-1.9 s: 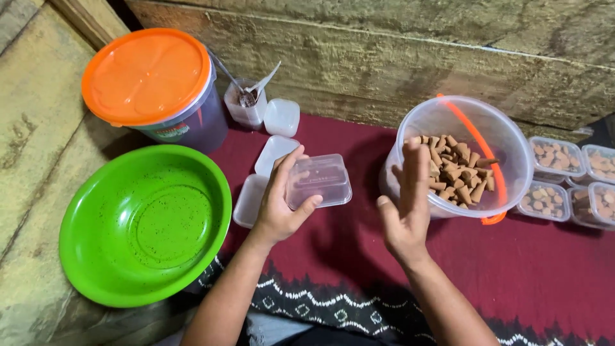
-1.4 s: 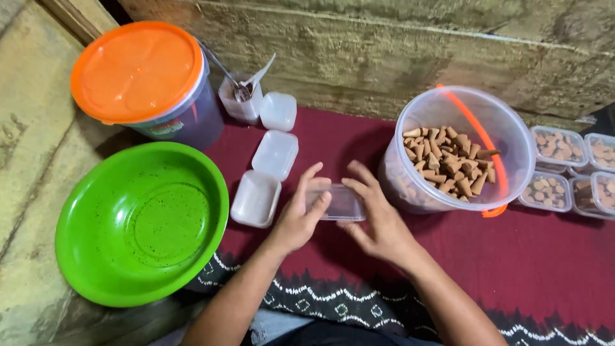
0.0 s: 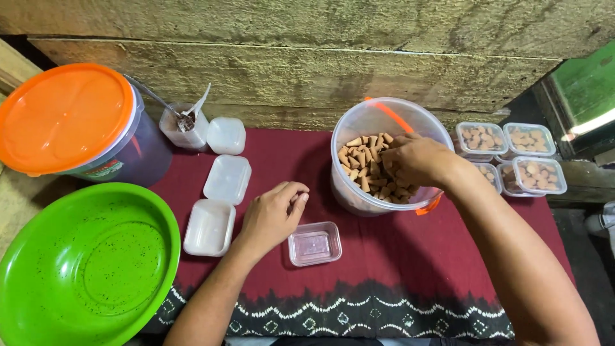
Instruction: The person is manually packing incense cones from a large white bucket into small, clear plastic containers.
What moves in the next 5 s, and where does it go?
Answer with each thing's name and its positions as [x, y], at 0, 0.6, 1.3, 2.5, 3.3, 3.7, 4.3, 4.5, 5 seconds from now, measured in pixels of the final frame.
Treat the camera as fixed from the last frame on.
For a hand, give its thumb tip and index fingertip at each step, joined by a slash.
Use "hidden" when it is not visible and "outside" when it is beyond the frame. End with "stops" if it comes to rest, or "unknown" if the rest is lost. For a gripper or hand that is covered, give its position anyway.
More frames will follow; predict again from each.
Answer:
brown incense cone: hidden [413, 134] [415, 138] hidden hidden hidden [307, 237] stops
left hand: [303, 197]/[306, 195] [377, 144]/[373, 146] [388, 147]/[386, 145] [302, 236]/[301, 239] [297, 238]/[294, 230] [295, 238]/[294, 230] [287, 202]/[288, 203] [303, 190]/[303, 189] [354, 159]/[347, 157]
right hand: [400, 171]/[391, 166] [417, 140]/[420, 130] [416, 137]/[422, 135] [317, 235]/[319, 241] [312, 235]/[318, 242] [316, 235]/[318, 238] [402, 229]/[404, 232] [437, 176]/[439, 170] [401, 165]/[397, 161]

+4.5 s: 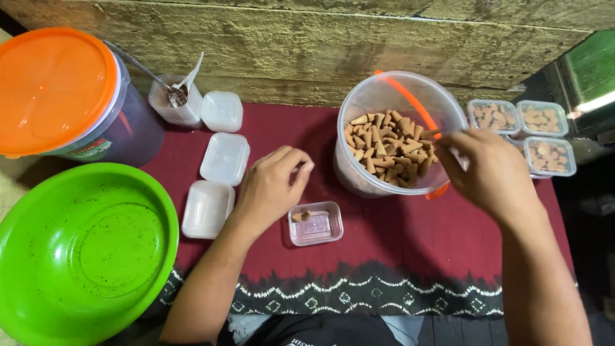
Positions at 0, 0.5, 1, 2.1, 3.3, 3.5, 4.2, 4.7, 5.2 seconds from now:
brown incense cone: hidden hidden hidden [341, 134] [309, 216] [310, 217] hidden hidden [311, 215]
brown incense cone: hidden hidden [429, 117] [427, 117] [331, 221] [324, 218] hidden hidden [320, 213]
left hand: [303, 168]/[303, 167] [357, 135]/[350, 133] [396, 156]/[394, 146] [341, 136]/[341, 124] [309, 219]/[309, 214] [310, 222]/[309, 217] [310, 219]/[306, 215] [309, 219]/[307, 210] [294, 197]/[294, 192]
right hand: [442, 153]/[444, 147] [402, 141]/[398, 137] [431, 122]/[433, 113] [428, 119]/[433, 112] [338, 227]/[331, 222] [326, 224]/[330, 221] [322, 215]/[330, 216] [324, 219]/[330, 215] [349, 226]/[348, 220]

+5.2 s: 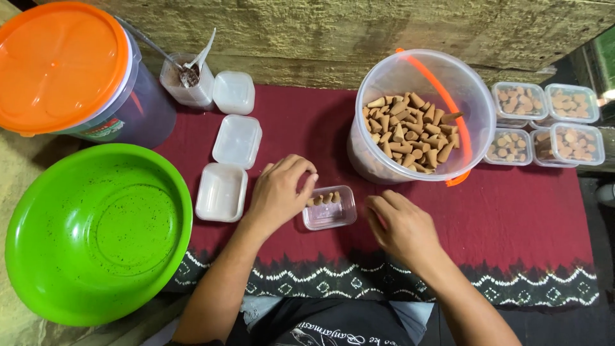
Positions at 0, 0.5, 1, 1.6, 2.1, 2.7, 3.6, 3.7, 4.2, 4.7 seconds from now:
brown incense cone: hidden hidden hidden [375, 139] [299, 189] [301, 197] [303, 202] [303, 203] hidden hidden
brown incense cone: hidden hidden hidden hidden hidden hidden [388, 154] [360, 210] [313, 201] hidden
left hand: [312, 179]/[312, 174] [355, 158]/[340, 170] [383, 136]/[372, 141] [364, 154]/[374, 129] [303, 200]/[302, 187] [302, 205]/[304, 201] [303, 207]/[301, 199] [304, 208]/[303, 199] [303, 211]/[302, 209] [311, 208]/[307, 205]
right hand: [368, 211]/[368, 205] [437, 126]/[435, 115] [429, 117]/[435, 109] [395, 149]/[401, 138] [434, 109]/[425, 94] [420, 123]/[413, 115] [402, 184]/[389, 147] [371, 224]/[365, 210] [321, 209]/[323, 209] [321, 215]/[322, 209]

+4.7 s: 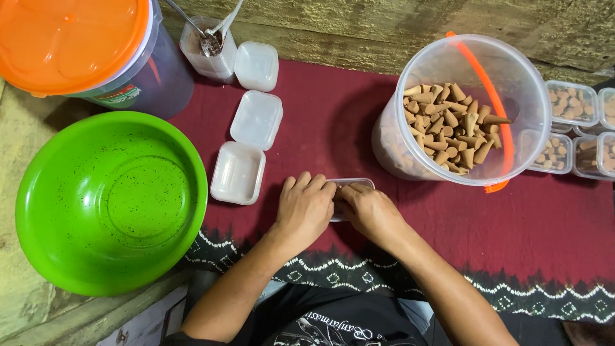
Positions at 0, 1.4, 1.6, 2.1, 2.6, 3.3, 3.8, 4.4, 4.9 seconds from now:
brown incense cone: hidden hidden hidden hidden hidden hidden [427, 107] [318, 165] [318, 170]
brown incense cone: hidden hidden hidden hidden [499, 86] [501, 83] [499, 87] [511, 75] [438, 167]
left hand: [331, 200]/[328, 197] [332, 168]/[325, 169] [360, 164]/[362, 162] [421, 145]/[412, 148] [450, 125]/[445, 130] [456, 126]/[446, 132] [408, 115]/[438, 91] [319, 178]/[322, 158] [316, 179]/[315, 167]
right hand: [342, 208]/[343, 202] [528, 198]/[539, 204] [508, 135]/[509, 121] [454, 122]/[457, 113] [497, 90]/[514, 84] [499, 88]/[516, 83] [496, 97]/[515, 88] [509, 81]/[528, 74] [442, 181]/[451, 168]

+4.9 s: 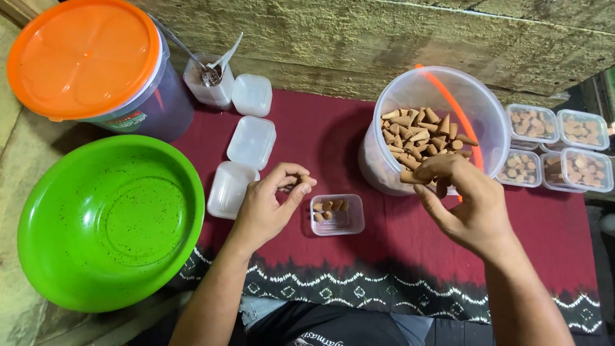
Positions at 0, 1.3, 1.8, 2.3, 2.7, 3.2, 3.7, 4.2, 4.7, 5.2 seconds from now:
brown incense cone: [307, 181] hidden hidden hidden hidden hidden hidden [342, 217] stops
brown incense cone: [413, 177] hidden hidden hidden hidden hidden hidden [351, 216] stops
left hand: [306, 190]/[305, 178] [335, 217]/[335, 210] [334, 210]/[335, 204] [330, 216]/[329, 208] [338, 218]/[338, 211] [337, 214]/[333, 211] [340, 215]/[333, 210] [343, 171]/[321, 186] [416, 135]/[416, 130] [396, 143]/[408, 129]
right hand: [417, 190]/[423, 177] [352, 217]/[357, 215] [359, 218]/[361, 208] [359, 221]/[369, 216] [354, 222]/[362, 216] [353, 216]/[358, 211] [352, 219]/[359, 212] [426, 212]/[432, 220] [451, 139]/[443, 138] [434, 158]/[442, 159]

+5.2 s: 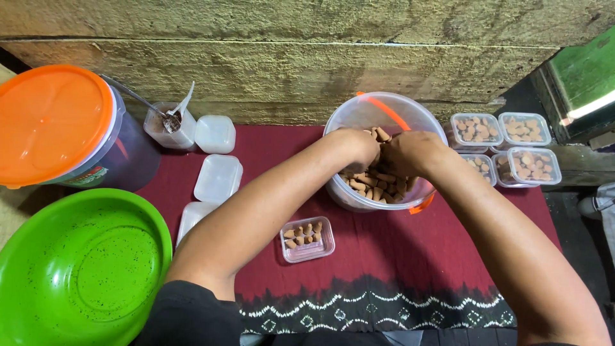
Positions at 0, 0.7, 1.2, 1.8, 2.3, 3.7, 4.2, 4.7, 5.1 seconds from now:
left hand: [357, 159]/[367, 143] [363, 150]/[365, 149] [388, 157]/[384, 158] [396, 162]/[390, 162] [407, 161]/[399, 160] [389, 171]/[398, 172] [392, 184]/[406, 186] [394, 187]/[411, 188] [369, 193]/[384, 190]
right hand: [394, 168]/[403, 168] [394, 180]/[407, 179] [423, 148]/[430, 147] [423, 149]/[432, 144] [422, 149]/[432, 148] [430, 153]/[434, 145] [427, 152]/[432, 140] [430, 145]/[433, 133] [428, 147]/[433, 136]

